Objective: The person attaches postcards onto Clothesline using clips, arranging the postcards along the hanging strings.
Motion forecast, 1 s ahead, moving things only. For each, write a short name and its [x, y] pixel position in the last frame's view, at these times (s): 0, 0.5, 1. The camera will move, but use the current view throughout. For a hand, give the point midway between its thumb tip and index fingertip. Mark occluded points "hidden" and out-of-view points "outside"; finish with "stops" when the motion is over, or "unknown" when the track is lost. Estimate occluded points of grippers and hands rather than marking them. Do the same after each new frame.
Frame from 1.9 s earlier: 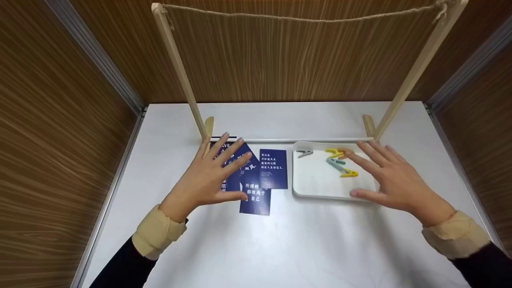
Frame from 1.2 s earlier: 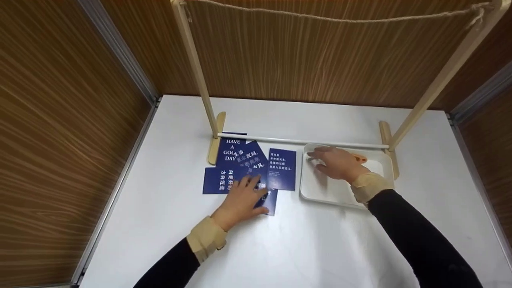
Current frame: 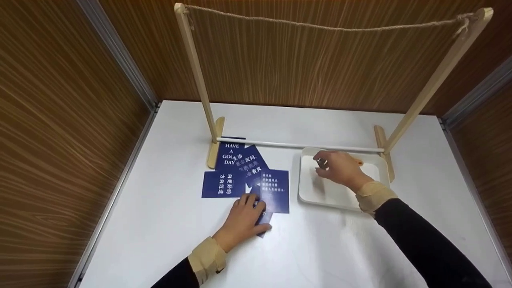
navy postcard with three bold Chinese lines (所谓的命运): [257, 221] [252, 216] [232, 190]
left hand: [272, 213] [260, 200] [238, 174]
right hand: [320, 163] [326, 160] [324, 153]

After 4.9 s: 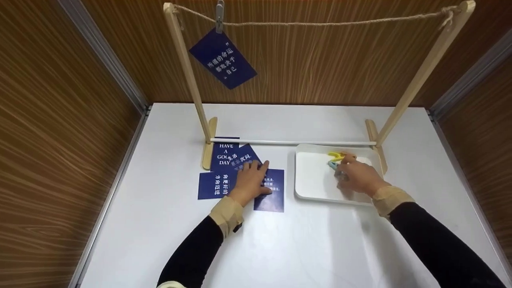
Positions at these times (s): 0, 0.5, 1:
navy postcard with small Chinese text: [270, 190] [271, 189] [263, 174]
left hand: [275, 174] [269, 176] [260, 160]
right hand: [341, 177] [347, 175] [347, 167]

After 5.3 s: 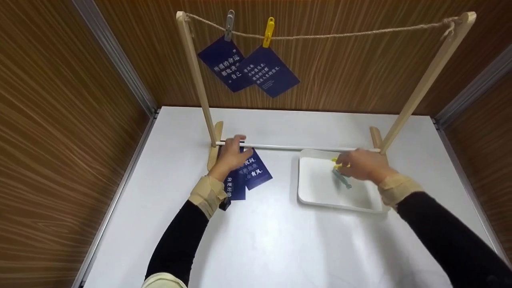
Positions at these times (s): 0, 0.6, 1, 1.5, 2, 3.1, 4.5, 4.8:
navy postcard with large Chinese text (生活沉闷): [251, 168] [254, 175] [254, 184] [254, 182] [254, 171] [289, 94] [295, 78] [294, 78]
light teal clothes clip: [342, 178] [344, 181] [339, 199] [337, 200] [339, 175] [339, 91] [306, 31] [307, 35]
left hand: [253, 141] [262, 178] [261, 175] [256, 170] [251, 161] [275, 91] [284, 64] [284, 66]
right hand: [342, 165] [347, 190] [345, 194] [346, 199] [349, 173] [340, 89] [311, 21] [311, 26]

